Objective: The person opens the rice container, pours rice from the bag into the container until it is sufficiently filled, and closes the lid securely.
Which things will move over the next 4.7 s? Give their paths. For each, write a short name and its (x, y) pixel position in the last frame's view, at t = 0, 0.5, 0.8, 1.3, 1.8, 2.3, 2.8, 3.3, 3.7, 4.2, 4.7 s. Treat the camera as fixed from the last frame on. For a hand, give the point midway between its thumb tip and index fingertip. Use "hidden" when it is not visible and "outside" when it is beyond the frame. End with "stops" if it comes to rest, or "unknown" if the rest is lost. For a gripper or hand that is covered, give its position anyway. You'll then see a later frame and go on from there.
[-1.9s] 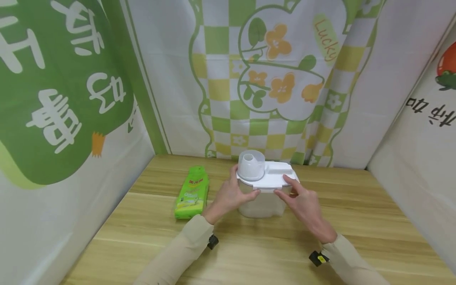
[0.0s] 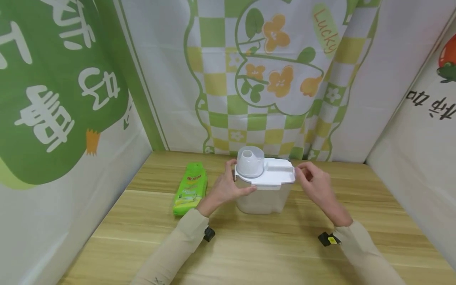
left hand: (240, 173) (240, 175) (240, 173) (238, 170) (236, 166) (237, 167) (241, 171) (243, 172) (249, 175) (252, 178) (252, 179)
right hand: (288, 170) (281, 167) (282, 168) (284, 171) (283, 175) (277, 181) (275, 183) (273, 185) (270, 185) stops

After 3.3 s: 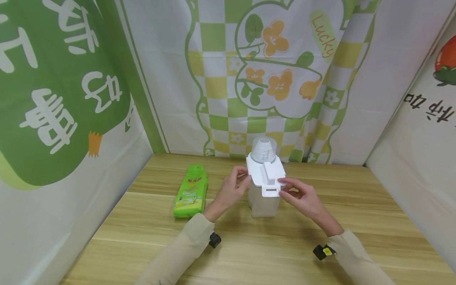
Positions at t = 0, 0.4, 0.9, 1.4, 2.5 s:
left hand: (243, 174) (249, 177) (252, 180) stops

